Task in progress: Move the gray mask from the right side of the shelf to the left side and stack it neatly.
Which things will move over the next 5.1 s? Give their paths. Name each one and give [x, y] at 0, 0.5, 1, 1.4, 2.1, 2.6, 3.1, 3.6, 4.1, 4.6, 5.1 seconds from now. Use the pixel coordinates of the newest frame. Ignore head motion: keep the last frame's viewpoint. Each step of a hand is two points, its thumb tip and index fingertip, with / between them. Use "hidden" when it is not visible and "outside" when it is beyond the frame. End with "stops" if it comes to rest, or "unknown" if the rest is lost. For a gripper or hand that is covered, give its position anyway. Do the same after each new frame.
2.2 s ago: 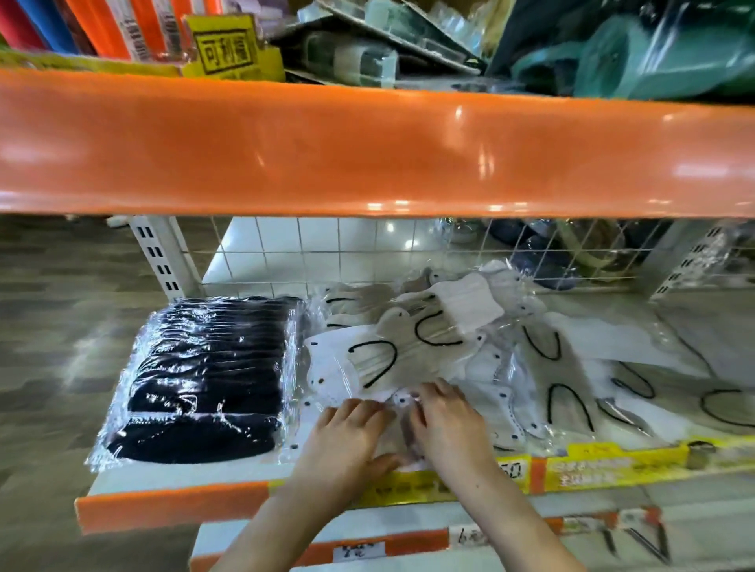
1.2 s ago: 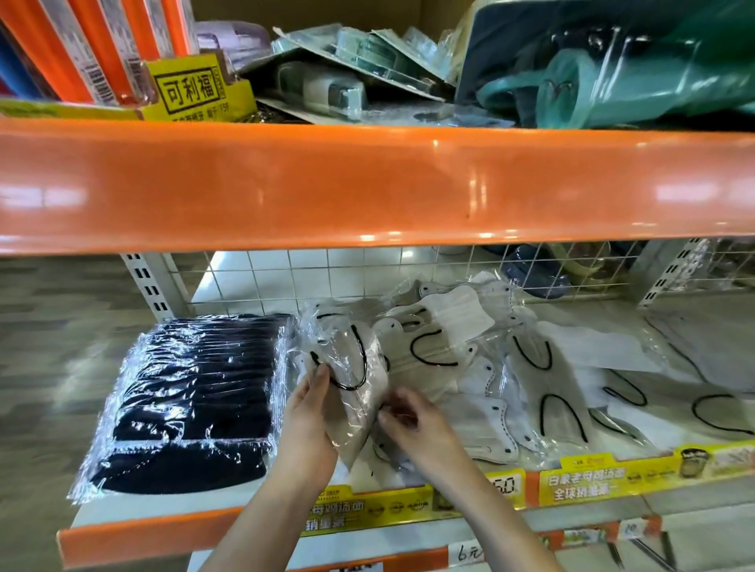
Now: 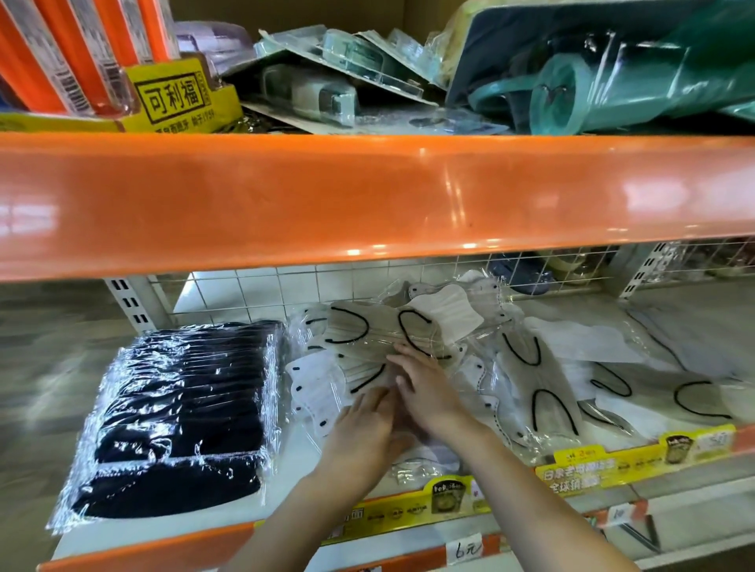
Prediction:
wrapped black mask: [436, 448] [439, 418] [437, 390] [445, 346] [317, 399] [200, 467] [203, 473] [210, 467] [166, 497] stops
wrapped white mask: hidden hidden [418, 435] [418, 435] [418, 435] [418, 435] [418, 435] [418, 435] [418, 435] [447, 413] [416, 396]
left hand: [417, 430]/[403, 385] [420, 412]/[420, 391] [398, 400]/[387, 377] [395, 401]/[394, 386] [304, 400]/[303, 381] [226, 472]/[230, 443] [172, 513]/[186, 493] [205, 470]/[203, 472] [381, 453]/[381, 443] [447, 466]/[423, 443] [375, 401]/[385, 401]
right hand: [400, 374]/[386, 348] [425, 432]/[432, 404] [479, 378]/[478, 370] [474, 367]/[470, 368] [387, 447]/[357, 400] [249, 472]/[229, 452] [223, 526]/[208, 496] [212, 513]/[212, 491] [399, 441]/[390, 428] [453, 412]/[445, 402] [426, 405]/[418, 393]

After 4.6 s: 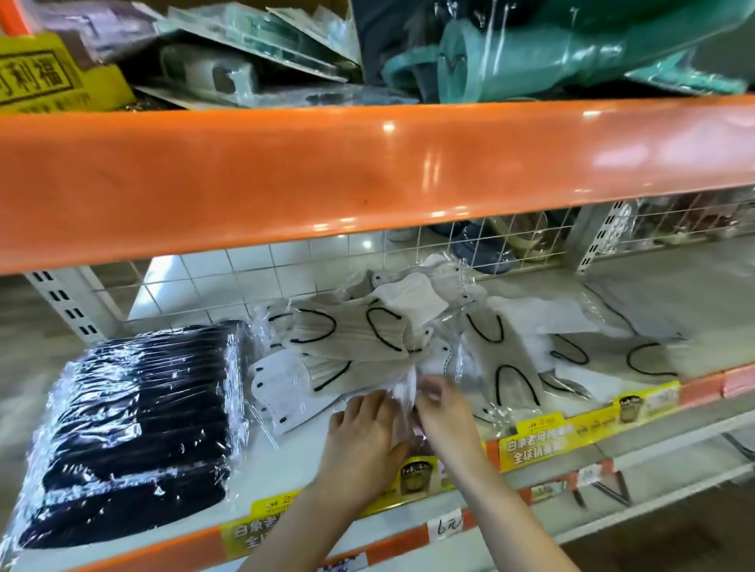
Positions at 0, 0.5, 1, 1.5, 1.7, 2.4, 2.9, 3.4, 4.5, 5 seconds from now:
wrapped white mask: [405, 395] [367, 380] [368, 373] [382, 324] [425, 328] [403, 321] stops
wrapped black mask: hidden hidden hidden hidden hidden [434, 368] [437, 323] [390, 343] [227, 393] [161, 505]
left hand: [414, 447]/[392, 427] [340, 391]/[349, 390] [318, 386]/[324, 389] [345, 377]/[333, 333] [409, 373]/[409, 337] [401, 381]/[393, 353] [451, 362]/[435, 335] [404, 338]/[408, 333] [182, 407]/[194, 392] [74, 529]/[94, 518]
right hand: [419, 394]/[411, 385] [391, 390]/[383, 379] [408, 387]/[412, 370] [435, 390]/[464, 342] [473, 362]/[495, 334] [438, 360]/[439, 357] [459, 300]/[455, 284] [453, 333]/[456, 321] [287, 408]/[264, 389] [207, 503]/[166, 487]

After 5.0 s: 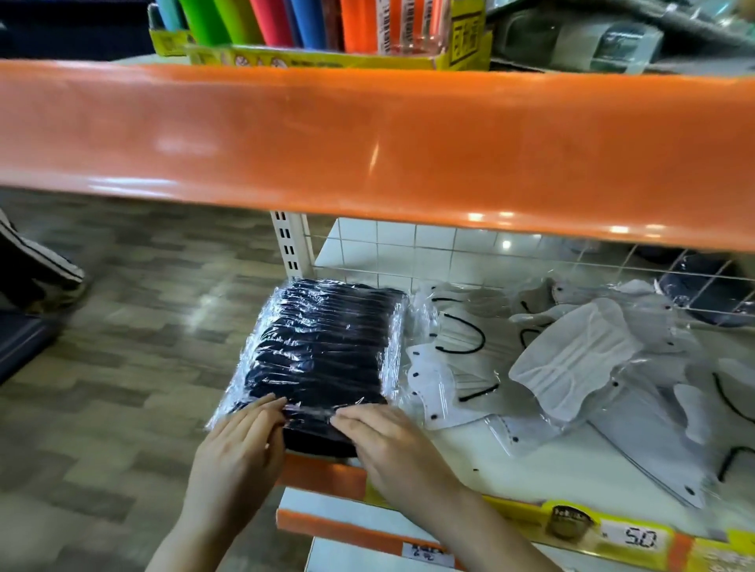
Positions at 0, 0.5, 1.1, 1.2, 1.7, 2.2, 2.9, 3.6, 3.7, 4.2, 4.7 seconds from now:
wrapped white mask: [574, 357] [574, 357] [574, 357] [574, 357] [574, 357] [574, 357] [574, 357] [603, 331] [612, 334] [599, 344] [542, 394]
wrapped black mask: [309, 425] [309, 427] [308, 417] [303, 417] [306, 408] [338, 431] stops
wrapped black mask: hidden hidden hidden hidden hidden hidden hidden hidden hidden [695, 364] [620, 356]
left hand: [273, 421]/[282, 418] [298, 426]/[299, 418] [277, 384]/[250, 360] [274, 374]/[243, 351] [273, 357]/[264, 348] [390, 360]/[381, 338] [591, 418]/[568, 378] [560, 365]/[544, 356] [580, 372]/[558, 362] [566, 406]/[556, 366] [628, 373]/[641, 371]
right hand: [359, 445]/[334, 418] [335, 437]/[323, 415] [340, 423]/[336, 403] [332, 416]/[328, 378] [330, 405]/[331, 362] [408, 406]/[406, 371] [639, 410]/[629, 392] [623, 399]/[643, 377] [618, 406]/[640, 391] [716, 397]/[725, 391] [640, 407]/[649, 402]

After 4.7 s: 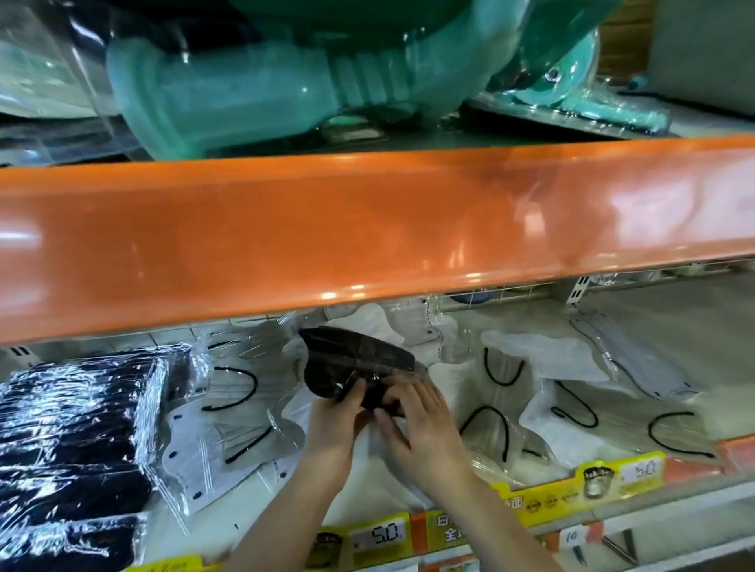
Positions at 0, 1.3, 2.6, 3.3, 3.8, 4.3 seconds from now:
wrapped black mask: [356, 363] [381, 393] [322, 380] [80, 469] [38, 566] [55, 540]
left hand: [365, 377]/[374, 372] [362, 415]/[350, 373] [269, 431]/[277, 400] [21, 497]/[80, 447] outside/[34, 551] outside/[7, 504]
right hand: [376, 406]/[385, 399] [386, 363]/[391, 382] [319, 410]/[341, 376] [150, 494]/[140, 458] outside/[73, 546] [109, 517]/[130, 459]

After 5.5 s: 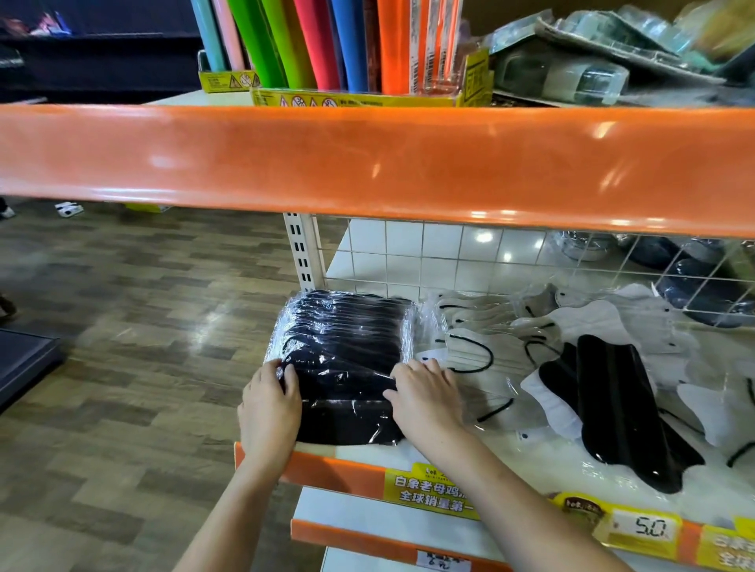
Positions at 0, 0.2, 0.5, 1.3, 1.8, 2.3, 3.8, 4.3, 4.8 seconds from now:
wrapped black mask: [342, 407] [337, 403] [341, 413] [349, 406] [340, 419] [334, 412] [281, 425] stops
wrapped black mask: [619, 409] [619, 409] [619, 409] [619, 409] [619, 409] [619, 409] [628, 411] [620, 398] [522, 400]
left hand: [287, 368]/[281, 363] [285, 369]/[267, 358] [293, 387]/[281, 366] [325, 378]/[327, 360] [303, 377]/[287, 359] [311, 375]/[300, 355] [588, 432]/[594, 396] [580, 392]/[597, 377] [515, 371]/[503, 355]
right hand: [383, 381]/[392, 376] [377, 382]/[381, 369] [376, 399]/[387, 383] [386, 395]/[375, 378] [390, 424]/[370, 386] [347, 459]/[373, 406] [639, 420]/[654, 379] [662, 404]/[660, 366] [570, 412]/[557, 388]

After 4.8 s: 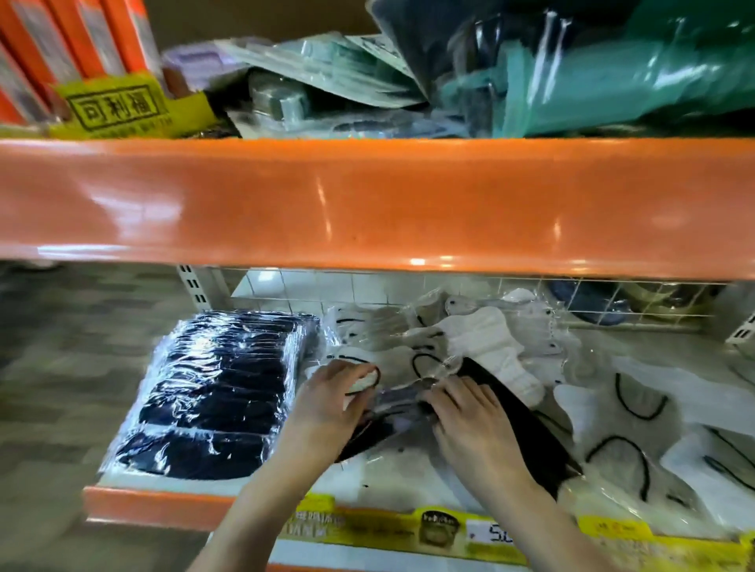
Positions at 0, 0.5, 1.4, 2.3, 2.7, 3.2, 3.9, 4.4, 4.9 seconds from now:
wrapped white mask: [436, 395] [436, 395] [436, 395] [436, 395] [436, 395] [436, 395] [436, 395] [450, 396] [465, 397]
wrapped black mask: [395, 413] [296, 406] [222, 454] [184, 459] stops
wrapped black mask: [519, 425] [519, 425] [519, 425] [519, 425] [519, 425] [496, 410] [491, 414] [505, 384] [407, 397]
left hand: [377, 385]/[375, 369] [253, 411]/[265, 401] [191, 455]/[191, 457] [258, 433]/[258, 411] [414, 430]/[416, 415] [455, 452]/[460, 427] [451, 455]/[464, 438] [494, 447]/[472, 394] [363, 405]/[387, 386]
right hand: [441, 421]/[428, 398] [329, 411]/[314, 398] [212, 471]/[221, 463] [272, 449]/[265, 441] [428, 434]/[420, 416] [479, 424]/[491, 411] [494, 413]/[515, 390] [510, 374]/[500, 371] [440, 391]/[504, 348]

